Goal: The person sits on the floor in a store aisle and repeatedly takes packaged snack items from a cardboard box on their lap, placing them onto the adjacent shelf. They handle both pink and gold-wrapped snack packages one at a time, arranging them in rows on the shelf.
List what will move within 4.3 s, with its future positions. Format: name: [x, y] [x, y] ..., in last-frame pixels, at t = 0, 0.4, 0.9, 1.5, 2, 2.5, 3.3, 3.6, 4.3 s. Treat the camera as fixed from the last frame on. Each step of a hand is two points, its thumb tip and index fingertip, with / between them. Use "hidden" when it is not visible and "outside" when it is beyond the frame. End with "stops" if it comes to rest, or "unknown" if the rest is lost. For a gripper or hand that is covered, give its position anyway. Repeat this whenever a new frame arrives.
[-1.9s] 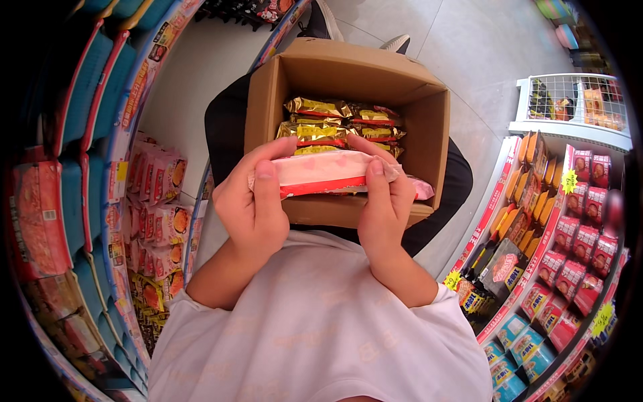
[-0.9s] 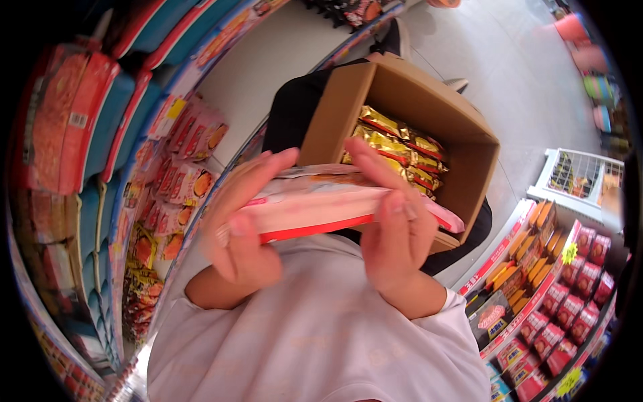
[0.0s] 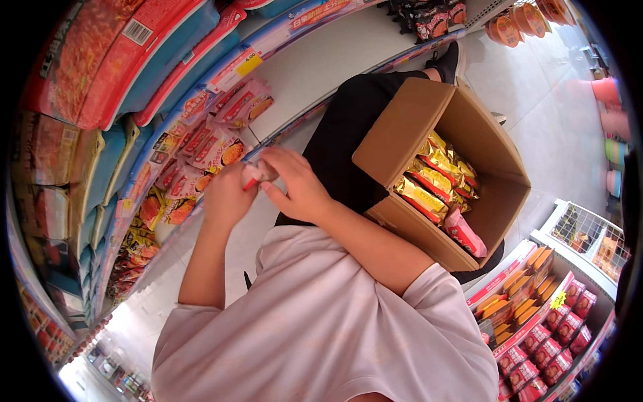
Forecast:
pink snack packet: [255, 174] [264, 114] [259, 115] stops
pink snack packet: [464, 232] [464, 232] [464, 232] [464, 232] [464, 232] [464, 232] [464, 232] [464, 232] [460, 220]
left hand: [254, 183]/[245, 173] [257, 125]/[252, 102] [265, 128]/[265, 116] [244, 174]/[240, 157] [241, 166]/[235, 148] [242, 164]/[236, 145] [243, 159]/[234, 141] [241, 160]/[235, 150] [259, 160]/[259, 159]
right hand: [270, 180]/[266, 155] [287, 172]/[283, 158] [289, 171]/[285, 161] [292, 172]/[288, 162] [297, 173]/[293, 163] [295, 175]/[293, 166] [290, 204]/[285, 196] [382, 260]/[375, 240] [465, 232]/[470, 216]

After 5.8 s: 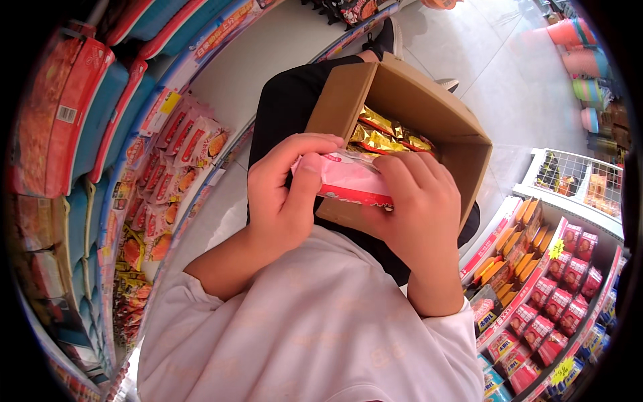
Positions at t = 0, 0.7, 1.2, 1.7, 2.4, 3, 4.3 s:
pink snack packet: [350, 179] [363, 188] [244, 206] [209, 224] [215, 198] [210, 192] [187, 186]
left hand: [311, 156]/[333, 145] [328, 155]/[345, 132] [164, 231]/[190, 160] [183, 231]/[193, 220] [188, 207]/[196, 197] [199, 200]/[204, 199] [178, 196]/[186, 193]
right hand: [377, 199]/[383, 167] [413, 189]/[390, 161] [317, 194]/[294, 147] [205, 193]/[214, 198] [221, 172]/[223, 173] [220, 168]/[218, 167] [210, 198]/[212, 186]

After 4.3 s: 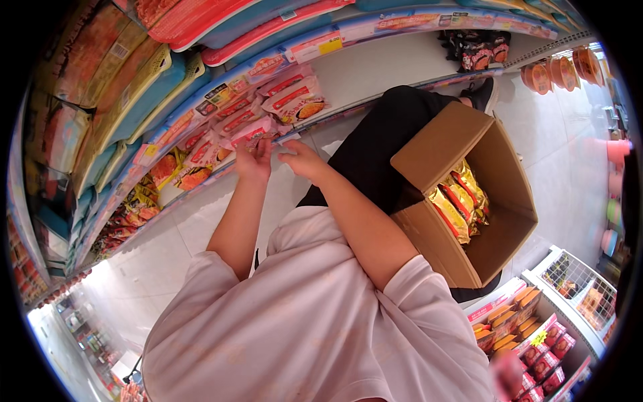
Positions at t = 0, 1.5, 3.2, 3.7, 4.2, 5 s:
pink snack packet: [252, 133] [249, 129] [254, 129] [245, 131] [242, 129] [357, 125]
left hand: [241, 137]/[247, 139] [270, 152]/[272, 134] [266, 147]/[273, 134] [260, 149]/[264, 142] [269, 137]/[272, 129] [330, 104]/[338, 90]
right hand: [278, 155]/[281, 145] [286, 154]/[285, 154] [286, 151]/[284, 152] [289, 155]/[287, 155] [289, 154]/[287, 154] [327, 143]/[325, 137]

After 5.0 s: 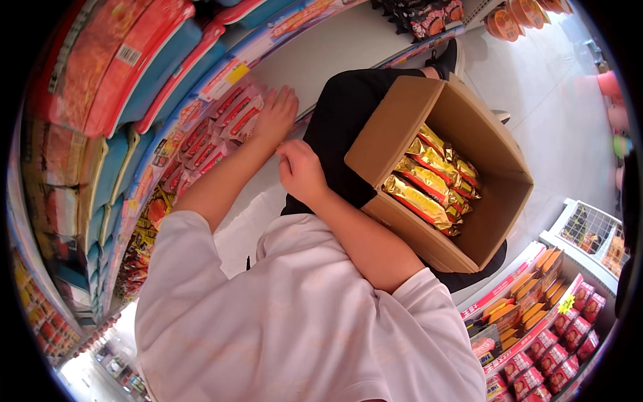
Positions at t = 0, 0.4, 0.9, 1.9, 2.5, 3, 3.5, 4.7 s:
gold snack packet: [432, 139] [432, 139] [432, 139] [432, 139] [432, 139] [432, 139] [432, 139] [467, 148]
left hand: [288, 115]/[292, 99] [265, 116]/[262, 106] [269, 102]/[262, 82] [255, 78]/[247, 66] [265, 69]/[258, 60] [412, 151]/[435, 141] [402, 157]/[426, 142] [481, 136]/[482, 112]
right hand: [285, 157]/[281, 152] [281, 159]/[280, 155] [282, 162]/[283, 157] [282, 158]/[283, 153] [276, 160]/[278, 156] [280, 196]/[277, 185] [474, 155]/[470, 152] [504, 157]/[508, 143]

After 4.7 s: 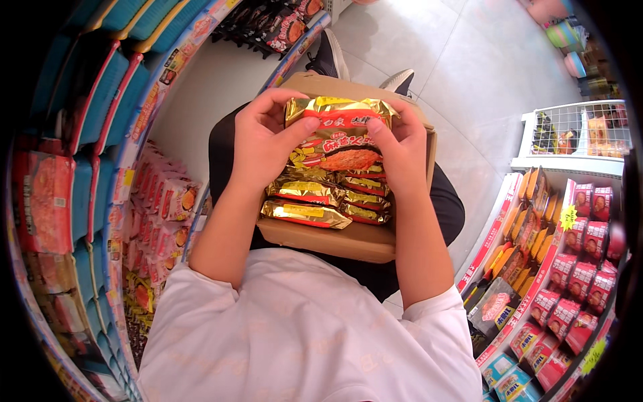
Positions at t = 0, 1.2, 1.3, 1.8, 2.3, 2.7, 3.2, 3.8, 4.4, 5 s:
gold snack packet: [340, 134] [342, 136] [340, 139] [334, 147] [331, 148] [326, 143] [326, 141] [326, 142] [328, 144] [346, 148]
left hand: [316, 121]/[307, 97] [289, 96]/[324, 93] [288, 95]/[323, 93] [285, 95]/[325, 97] [289, 94]/[331, 102] [281, 92]/[321, 97] [279, 89]/[315, 95] [280, 90]/[322, 95] [285, 93]/[316, 100] [302, 97]/[332, 106]
right hand: [364, 123]/[371, 104] [355, 149]/[372, 129] [351, 150]/[366, 130] [358, 194]/[345, 145] [349, 196]/[342, 175] [342, 187]/[341, 167] [344, 175]/[351, 165] [344, 186]/[339, 167] [350, 166]/[349, 163] [373, 146]/[375, 158]

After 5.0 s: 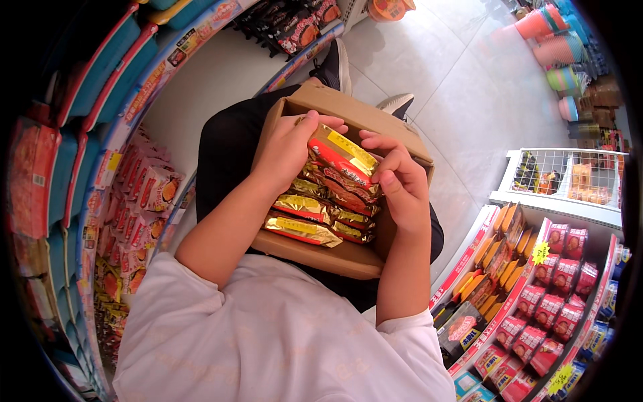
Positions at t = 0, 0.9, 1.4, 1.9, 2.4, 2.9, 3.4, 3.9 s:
gold snack packet: [344, 166] [352, 161] [319, 158] [313, 142] [224, 90] [203, 58] [197, 47] [196, 40]
left hand: [313, 109]/[340, 122] [307, 113]/[327, 121] [307, 162]/[307, 138] [309, 175]/[297, 140] [210, 104]/[209, 94] [200, 64]/[189, 60] [188, 51]/[175, 50] [191, 43]/[174, 45]
right hand: [381, 173]/[378, 184] [372, 167]/[379, 132] [393, 148]/[362, 126] [348, 150]/[340, 129] [350, 154]/[346, 144] [332, 181]/[334, 165] [355, 173]/[355, 150] [356, 170]/[355, 150]

